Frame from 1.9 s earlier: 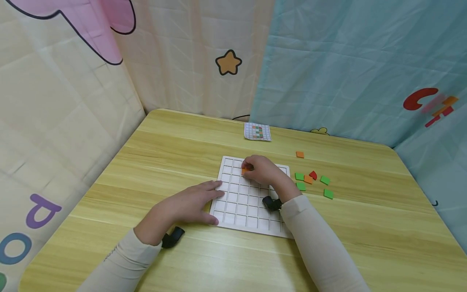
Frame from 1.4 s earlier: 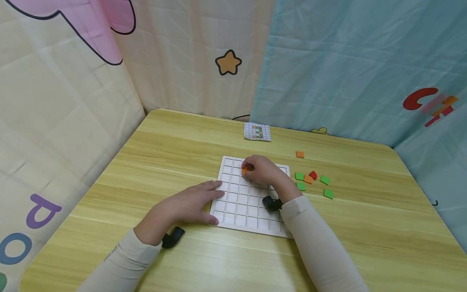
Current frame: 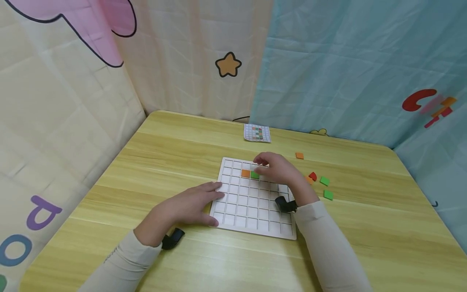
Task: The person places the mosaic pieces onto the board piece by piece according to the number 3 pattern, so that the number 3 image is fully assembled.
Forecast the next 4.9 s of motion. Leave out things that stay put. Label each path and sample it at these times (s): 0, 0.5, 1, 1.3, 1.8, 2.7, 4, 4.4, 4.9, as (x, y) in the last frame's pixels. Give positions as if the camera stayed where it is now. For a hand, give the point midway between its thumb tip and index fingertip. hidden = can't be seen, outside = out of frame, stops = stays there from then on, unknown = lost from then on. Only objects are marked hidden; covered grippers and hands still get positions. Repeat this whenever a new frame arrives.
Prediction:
right hand: (253, 167) (270, 168) (285, 169) (294, 174) (308, 180) (313, 176) stops

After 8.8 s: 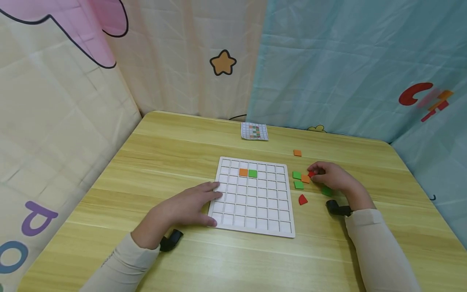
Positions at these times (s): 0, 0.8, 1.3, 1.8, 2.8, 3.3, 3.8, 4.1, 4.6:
red quarter-circle tile: (312, 174) (312, 169) (303, 169) (292, 170) (275, 170) (268, 171) (265, 173) stops
right hand: (309, 175) (310, 171) (302, 170) (290, 171) (273, 171) (266, 173) (262, 174) (260, 175) (258, 176)

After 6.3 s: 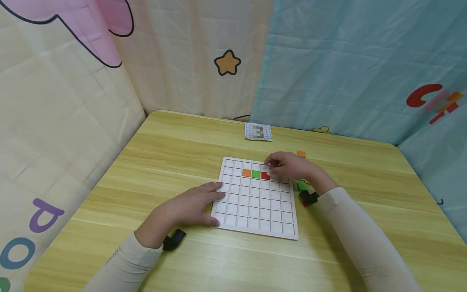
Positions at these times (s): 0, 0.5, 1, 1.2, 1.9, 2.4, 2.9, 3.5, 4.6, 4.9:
right hand: (266, 169) (274, 165) (288, 168) (293, 169) (299, 175) stops

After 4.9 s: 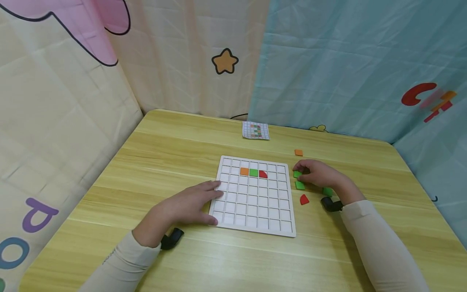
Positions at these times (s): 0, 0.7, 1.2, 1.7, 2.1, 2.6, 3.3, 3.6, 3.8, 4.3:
green square tile: (297, 174) (296, 171) (294, 172) (291, 170) (287, 171) (280, 174) (272, 175) (269, 177) (267, 179) (264, 181)
right hand: (295, 176) (295, 174) (292, 173) (290, 171) (285, 173) (278, 176) (269, 177) (265, 179) (264, 180) (260, 182)

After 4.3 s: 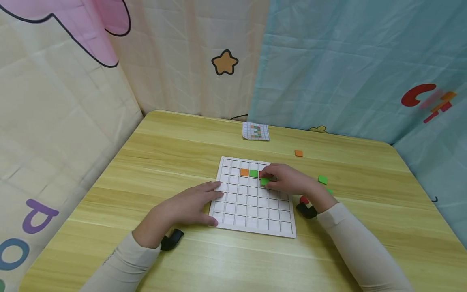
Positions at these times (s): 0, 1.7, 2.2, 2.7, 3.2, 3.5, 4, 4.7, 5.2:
right hand: (261, 183) (259, 184) (263, 183) (276, 176) (284, 176) (291, 175) (301, 176) (306, 180) (305, 181)

